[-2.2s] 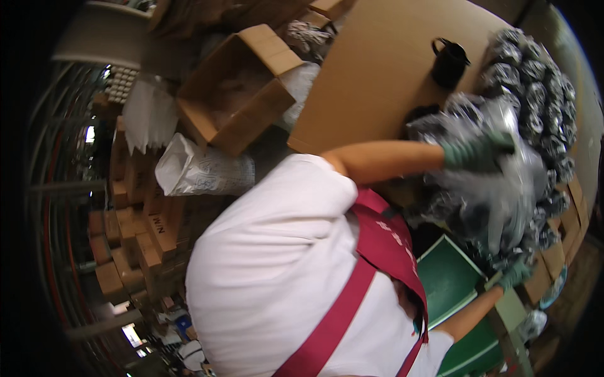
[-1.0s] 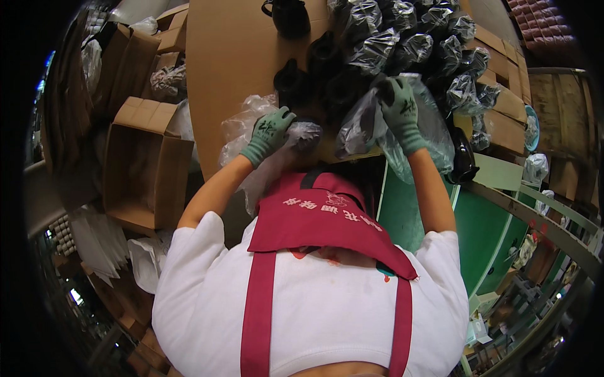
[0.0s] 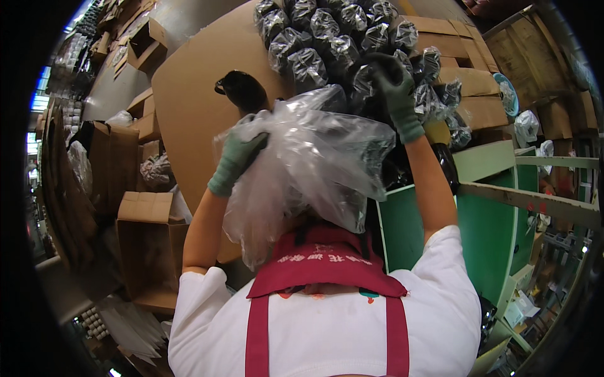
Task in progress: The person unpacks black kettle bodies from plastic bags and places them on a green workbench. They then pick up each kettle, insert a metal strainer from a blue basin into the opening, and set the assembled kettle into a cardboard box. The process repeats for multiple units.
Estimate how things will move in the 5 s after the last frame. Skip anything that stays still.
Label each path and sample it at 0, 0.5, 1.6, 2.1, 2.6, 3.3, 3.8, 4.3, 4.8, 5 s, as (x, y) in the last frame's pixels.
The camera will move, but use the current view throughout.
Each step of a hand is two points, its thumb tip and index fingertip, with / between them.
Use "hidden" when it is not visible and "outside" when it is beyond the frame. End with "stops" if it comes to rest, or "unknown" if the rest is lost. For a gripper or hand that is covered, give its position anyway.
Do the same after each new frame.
bunch of clear plastic bags: (302, 165) (305, 132) (314, 100) (293, 110) (190, 274) (149, 260) (149, 265) (155, 268) stops
left hand: (267, 140)/(262, 127) (305, 93)/(306, 75) (284, 64)/(276, 54) (257, 146)/(247, 121) (216, 254)/(203, 245) (150, 255)/(143, 255) (166, 265)/(160, 264) (169, 293)/(164, 287) (167, 238)/(162, 231) (238, 185)/(227, 163)
right hand: (368, 74)/(373, 58) (392, 84)/(398, 73) (411, 85)/(419, 74) (271, 145)/(270, 112) (279, 256)/(267, 229) (199, 237)/(200, 227) (192, 274)/(193, 269) (211, 278)/(212, 270) (311, 178)/(356, 166) (311, 196)/(338, 165)

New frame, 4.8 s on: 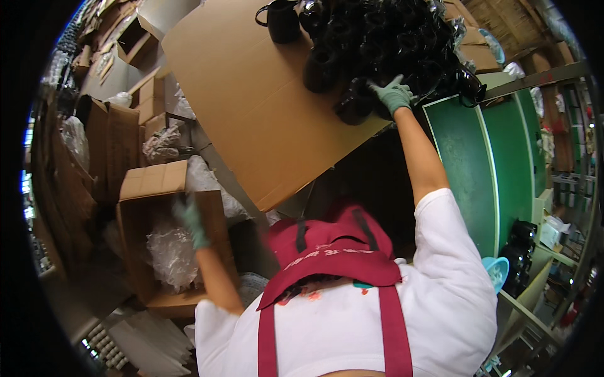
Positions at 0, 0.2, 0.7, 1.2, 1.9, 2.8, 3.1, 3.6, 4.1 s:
black kettle body: (282, 21) (282, 21) (282, 21) (282, 21) (282, 21) (282, 21) (276, 15) (271, 18) (297, 28)
black kettle body: (355, 102) (362, 108) (384, 105) (422, 132) (483, 241) hidden hidden hidden hidden
black kettle body: hidden hidden (400, 83) (453, 110) (496, 232) hidden hidden hidden hidden
black kettle body: (321, 71) (321, 71) (331, 68) (328, 78) (501, 155) hidden hidden hidden hidden
black kettle body: (469, 87) (469, 87) (469, 87) (469, 87) (469, 87) (469, 87) (464, 76) (459, 64) (448, 64)
black kettle body: hidden hidden hidden hidden hidden (429, 75) (429, 75) (429, 75) (415, 96)
left hand: (191, 192)/(184, 186) (305, 82)/(299, 53) (316, 55)/(351, 42) (324, 67)/(348, 57) (493, 150)/(503, 148) (332, 12)/(319, 3) (300, 30)/(296, 8) (299, 18)/(286, 1) (281, 18)/(272, 5)
right hand: (369, 84)/(405, 72) (369, 104)/(388, 74) (419, 96)/(429, 79) (453, 143)/(461, 128) (498, 241)/(511, 242) (513, 148)/(515, 143) (464, 87)/(482, 88) (447, 74)/(465, 56) (432, 71)/(425, 43)

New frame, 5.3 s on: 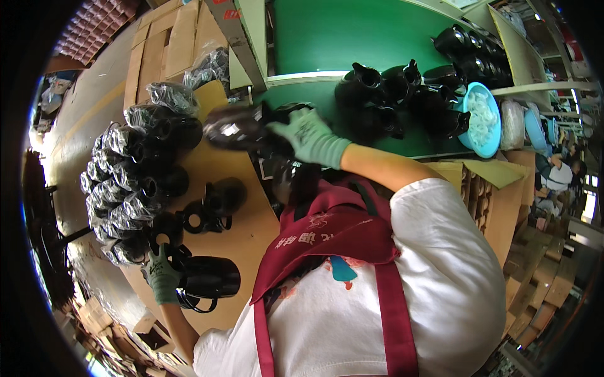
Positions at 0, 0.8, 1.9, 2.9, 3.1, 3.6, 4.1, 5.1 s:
black kettle body: (208, 278) (326, 157) hidden hidden hidden hidden hidden hidden
black kettle body: (241, 127) (349, 63) hidden hidden hidden hidden hidden hidden
black kettle body: (294, 177) (374, 93) hidden hidden hidden hidden hidden hidden
black kettle body: (165, 234) (308, 78) hidden hidden hidden hidden hidden hidden
black kettle body: (201, 218) hidden (234, 216) (214, 226) (215, 232) (192, 218) (218, 241) outside
black kettle body: (225, 196) (225, 196) (225, 196) (209, 162) (200, 167) (206, 177) (257, 197) (410, 172)
black kettle body: hidden hidden hidden hidden hidden hidden (198, 138) (456, 129)
left hand: (176, 263)/(162, 244) (307, 133)/(304, 98) (264, 214)/(220, 209) (211, 232)/(191, 234) (204, 238)/(192, 234) (186, 214)/(177, 199) (195, 230)/(189, 215) outside
right hand: (294, 145)/(271, 123) (372, 102)/(367, 72) (249, 187)/(229, 162) (188, 145)/(169, 137) (169, 145)/(150, 141) (171, 162)/(160, 152) (270, 159)/(256, 139) (448, 160)/(449, 147)

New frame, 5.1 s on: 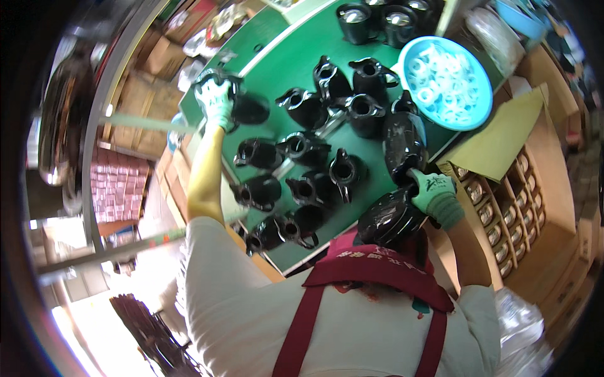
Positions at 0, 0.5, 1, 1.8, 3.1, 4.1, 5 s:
black kettle body: (236, 106) (258, 88) stops
black kettle body: (389, 219) (383, 224) (395, 220) (412, 174) hidden hidden hidden
black kettle body: (404, 146) (397, 146) (393, 130) (372, 150) hidden hidden hidden
silver glass flask liner: hidden hidden hidden hidden (510, 207) (458, 137) (454, 134)
translucent white seal ring: hidden hidden hidden hidden hidden (426, 102) (449, 89)
left hand: (226, 99)/(228, 86) (313, 130)/(316, 98) (395, 170)/(397, 139) (362, 127)/(351, 122) (427, 96)/(418, 88) (429, 100)/(430, 86) (438, 117)/(443, 81)
right hand: (410, 193)/(409, 172) (416, 202)/(415, 177) (428, 210)/(418, 178) (420, 172)/(424, 145) (512, 222)/(521, 214) (470, 160)/(476, 143) (437, 170)/(471, 137)

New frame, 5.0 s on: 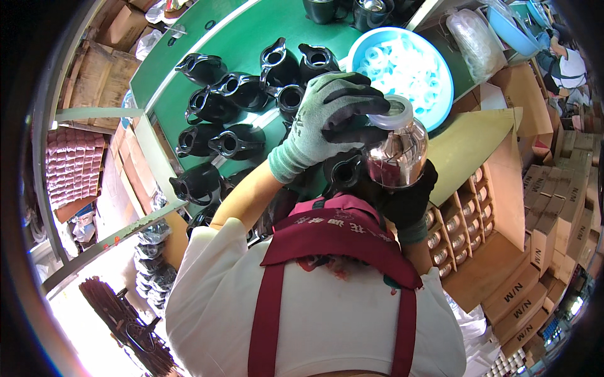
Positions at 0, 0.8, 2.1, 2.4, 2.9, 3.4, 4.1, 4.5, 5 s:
black kettle body: (319, 62) (317, 72) (319, 35) (336, 19) (345, 19) stops
black kettle body: (279, 66) (279, 66) hidden (284, 63) (259, 85) stops
silver glass flask liner: (394, 151) (423, 154) hidden (336, 17) (346, 15) stops
silver glass flask liner: hidden hidden hidden hidden hidden (419, 218) (450, 210) (422, 194) (413, 176)
translucent white seal ring: (390, 111) (414, 137) hidden hidden hidden hidden hidden hidden hidden
translucent white seal ring: hidden hidden hidden hidden hidden hidden (440, 168) (406, 183) (404, 156)
left hand: (370, 141)/(384, 103) (318, 60)/(328, 53) (288, 69)/(278, 48) (287, 81)/(288, 56) (244, 96)/(249, 79) (396, 111)/(389, 101) (434, 147)/(441, 140) (391, 181)/(406, 157) (370, 107)/(363, 76)
right hand: (368, 186)/(414, 156) (404, 166)/(423, 146) (350, 46)/(353, 21) (335, 33)/(334, 24) (519, 144)/(529, 137) (402, 218)/(429, 216) (440, 237)/(458, 228) (401, 216)/(437, 214) (388, 200)/(421, 191)

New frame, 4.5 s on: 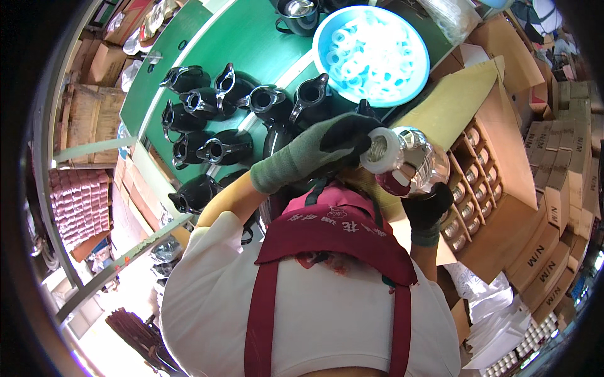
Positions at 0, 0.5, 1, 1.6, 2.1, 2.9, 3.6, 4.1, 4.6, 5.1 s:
black kettle body: (313, 99) (308, 94) (274, 85) (322, 130) (282, 84) (255, 9) (262, 10) stops
black kettle body: (233, 88) (233, 88) (233, 88) (233, 88) (233, 88) (235, 106) stops
silver glass flask liner: (411, 162) (397, 146) (409, 135) hidden hidden (252, 6) (257, 5) stops
silver glass flask liner: hidden hidden hidden hidden hidden hidden (440, 214) (439, 208) (432, 158) (385, 132)
translucent white seal ring: (379, 150) (385, 127) (395, 111) hidden hidden hidden hidden hidden hidden hidden
translucent white seal ring: hidden hidden hidden hidden hidden hidden hidden hidden (414, 118) (355, 111)
left hand: (362, 151)/(374, 123) (337, 86)/(324, 57) (242, 81)/(243, 67) (250, 134)/(250, 97) (236, 103)/(237, 89) (232, 121)/(233, 105) (360, 77)/(363, 68) (356, 96)/(350, 90) (392, 129)/(400, 104) (349, 143)/(350, 108)
right hand: (397, 190)/(432, 181) (379, 176)/(410, 160) (397, 165)/(410, 146) (360, 130)/(361, 94) (324, 87)/(317, 44) (265, 35)/(256, 19) (434, 216)/(450, 214) (423, 208)/(449, 208) (425, 188)/(448, 167) (398, 157)/(396, 134)

